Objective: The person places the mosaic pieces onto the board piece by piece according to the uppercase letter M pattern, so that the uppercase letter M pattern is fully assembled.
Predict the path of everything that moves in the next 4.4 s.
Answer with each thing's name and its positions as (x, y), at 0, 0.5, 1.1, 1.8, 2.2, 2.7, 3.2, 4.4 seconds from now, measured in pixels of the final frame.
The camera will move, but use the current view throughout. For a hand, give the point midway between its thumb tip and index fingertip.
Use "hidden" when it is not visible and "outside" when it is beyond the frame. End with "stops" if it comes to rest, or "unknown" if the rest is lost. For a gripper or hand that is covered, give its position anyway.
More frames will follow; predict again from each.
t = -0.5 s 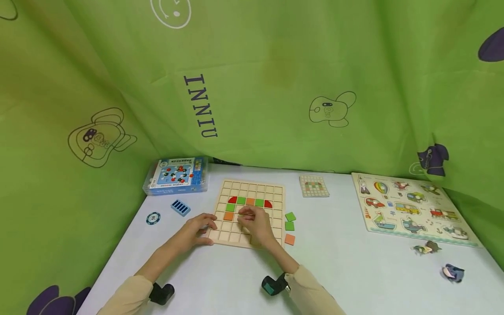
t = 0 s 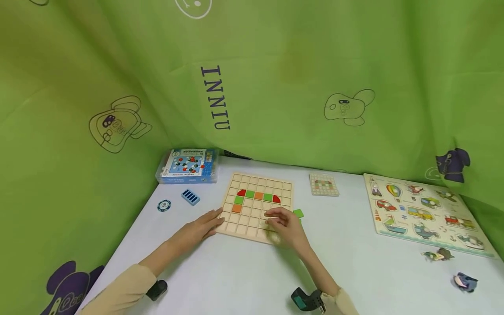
green square tile: (298, 214) (298, 214) (298, 214) (298, 214) (298, 213) (299, 212) (294, 207) (237, 208)
right hand: (266, 219) (276, 227) (314, 234) (308, 218) (300, 213) (303, 213) (298, 210) (239, 210)

